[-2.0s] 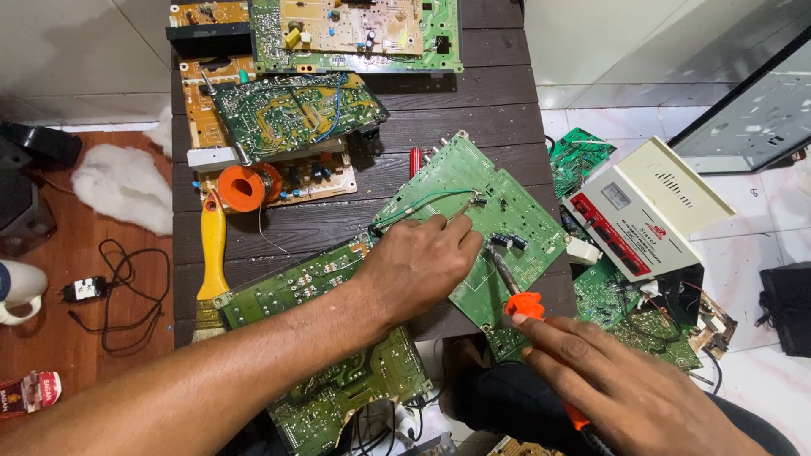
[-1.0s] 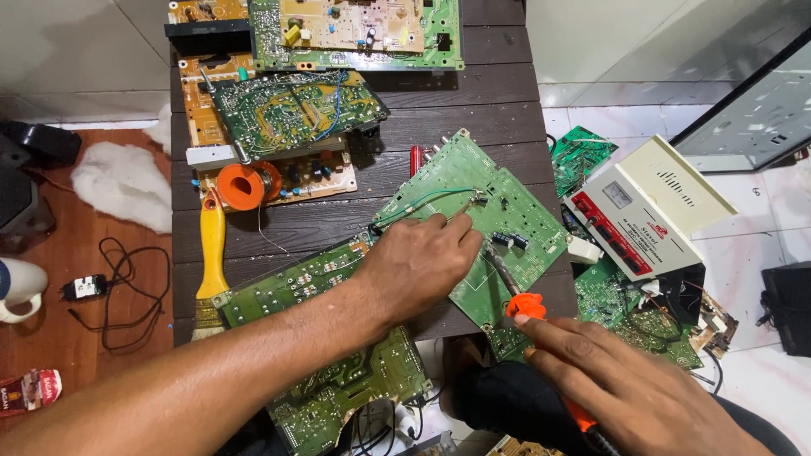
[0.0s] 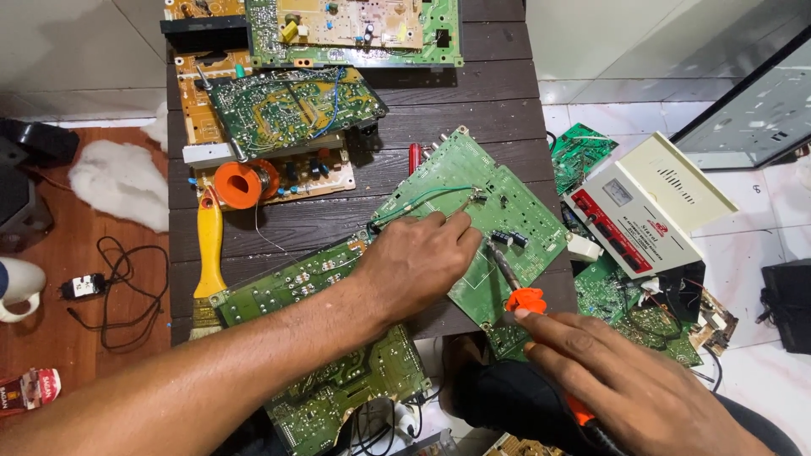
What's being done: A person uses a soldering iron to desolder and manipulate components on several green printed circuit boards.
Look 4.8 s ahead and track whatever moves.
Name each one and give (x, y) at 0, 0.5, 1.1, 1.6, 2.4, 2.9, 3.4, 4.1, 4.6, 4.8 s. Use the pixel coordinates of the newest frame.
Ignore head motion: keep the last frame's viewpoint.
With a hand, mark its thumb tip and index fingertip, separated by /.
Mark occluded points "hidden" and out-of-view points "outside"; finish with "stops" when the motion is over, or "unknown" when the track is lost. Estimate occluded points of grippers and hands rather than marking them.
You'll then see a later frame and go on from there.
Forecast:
orange soldering iron: (528, 307) (527, 309) (528, 307) (529, 305) (532, 302) (534, 298) (534, 298) (550, 306) (635, 287) (646, 288)
right hand: (563, 400)/(521, 349) (560, 408)/(520, 353) (561, 408)/(519, 350) (570, 415)/(527, 348) (560, 452)/(522, 341) outside/(526, 339) outside/(525, 339) (618, 445)/(547, 358) (662, 403)/(657, 339) (657, 396)/(675, 340)

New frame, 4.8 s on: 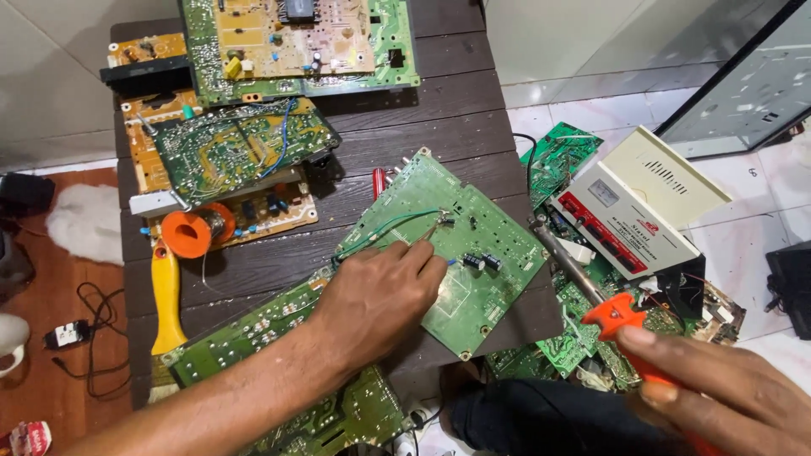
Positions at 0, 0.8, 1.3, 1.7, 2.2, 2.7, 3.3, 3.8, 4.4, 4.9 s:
orange soldering iron: (617, 319) (609, 321) (607, 317) (597, 312) (565, 320) (573, 315) (581, 307) (575, 328) (581, 364) (643, 409)
notched circuit board, dark green on one side and brown on the other: (304, 403) (304, 403) (304, 403) (304, 403) (304, 403) (304, 403) (304, 403) (304, 403) (302, 388) (258, 423)
left hand: (408, 272)/(426, 268) (419, 269)/(422, 274) (422, 271)/(423, 271) (428, 273)/(423, 275) (418, 270)/(426, 263) (430, 266)/(423, 270) (420, 225)/(407, 246) (311, 342)/(250, 360) (266, 426)/(220, 435) outside/(134, 445)
right hand: (638, 440)/(649, 380) (630, 442)/(628, 374) (634, 425)/(629, 370) outside/(622, 364) outside/(579, 377) outside/(590, 372) (637, 423)/(599, 366) (625, 451)/(587, 399) outside outside

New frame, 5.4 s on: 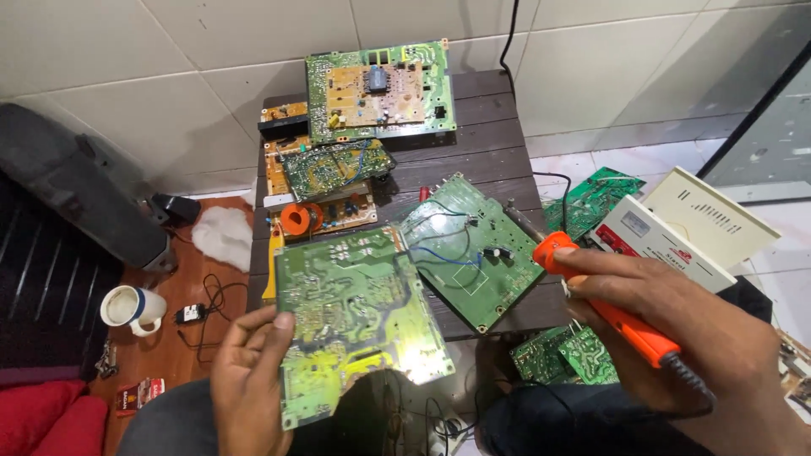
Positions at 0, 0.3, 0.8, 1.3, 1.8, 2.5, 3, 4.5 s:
orange soldering iron: (558, 255) (576, 256) (609, 257) (731, 241) (733, 249) (705, 246) (714, 246) (681, 240)
light green circuit board with wires and capacitors: (470, 251) (470, 251) (470, 251) (470, 251) (470, 251) (521, 275) (541, 246) (499, 237)
notched circuit board, dark green on one side and brown on the other: (355, 319) (353, 318) (465, 305) (448, 247) (467, 254) (478, 238) (492, 210) (479, 185)
red-handled screwdriver: (424, 194) (424, 194) (424, 194) (424, 194) (424, 194) (424, 194) hidden (408, 207)
left hand: (285, 315)/(273, 304) (311, 301)/(295, 289) (458, 229)/(452, 226) (517, 217)/(527, 212) (415, 279)/(392, 273) (452, 266)/(409, 262) (454, 239)/(435, 230) (424, 225)/(394, 234)
right hand: (581, 319)/(561, 283) (587, 310)/(580, 285) (623, 320)/(619, 292) (735, 266)/(758, 258) (743, 273)/(771, 271) (727, 273)/(746, 253) (737, 275)/(757, 258) (709, 270)/(726, 252)

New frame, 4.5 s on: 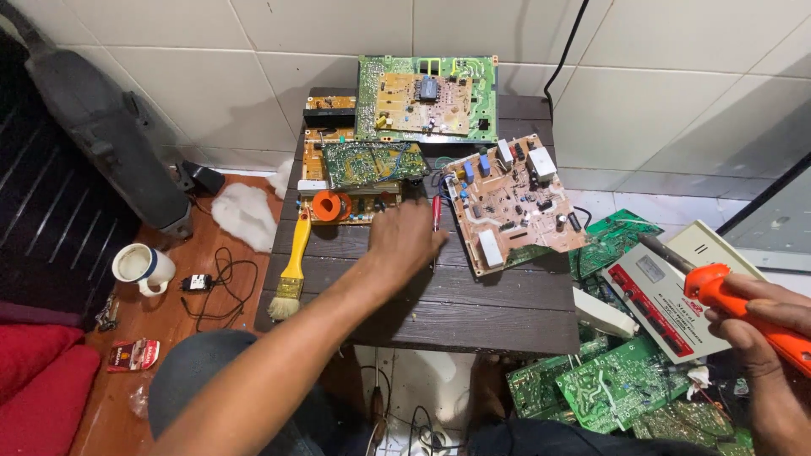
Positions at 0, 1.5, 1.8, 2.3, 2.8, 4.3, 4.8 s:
orange soldering iron: (710, 285) (711, 261) (692, 250) (685, 245) (698, 254) hidden hidden
large green circuit board with an orange board on top: (426, 101) (436, 100) (431, 92) (434, 81) (445, 89) (501, 178) (506, 189)
red-handled screwdriver: (436, 213) (375, 240) stops
left hand: (450, 233)/(419, 237) (402, 115)/(360, 99) (401, 95)/(373, 92) (387, 69)/(381, 70) (395, 75)/(393, 79) (471, 103)/(473, 107) (452, 85)/(455, 87)
right hand: (735, 319)/(754, 304) (735, 306)/(735, 257) (717, 284)/(718, 247) (712, 280)/(716, 247) (730, 295)/(746, 281) unknown

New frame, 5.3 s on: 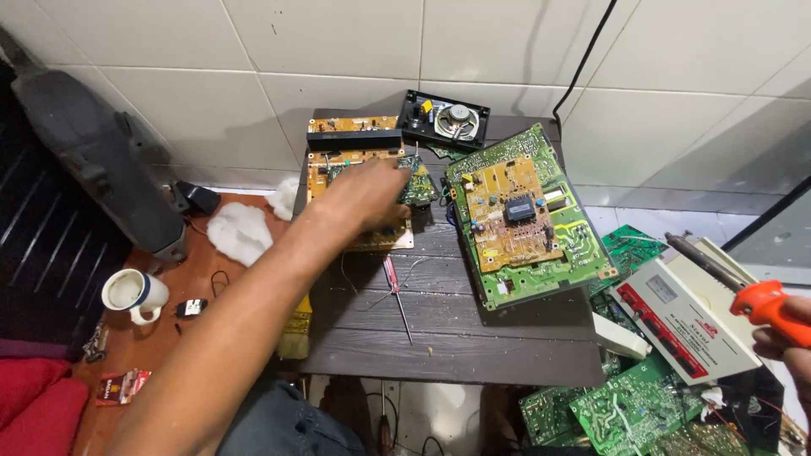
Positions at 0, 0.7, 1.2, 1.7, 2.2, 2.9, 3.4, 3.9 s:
orange soldering iron: (762, 303) (753, 294) (754, 312) (733, 316) (684, 309) (622, 359) (617, 346) (627, 357)
small green and yellow circuit board with a blue wire: (399, 181) (437, 178) (428, 331) (439, 335) stops
left hand: (404, 219)/(396, 192) (413, 167)/(435, 141) (462, 374)/(467, 349) (413, 290)/(409, 301) (397, 332)/(417, 335) (408, 340)/(418, 348) (416, 327)/(433, 335) (398, 272)/(396, 269)
right hand: (774, 330)/(782, 293) (780, 341)/(778, 293) (785, 359)/(781, 306) (765, 374)/(759, 317) (734, 358)/(726, 311) (692, 383)/(686, 347) (679, 368)/(672, 329) (692, 393)/(693, 355)

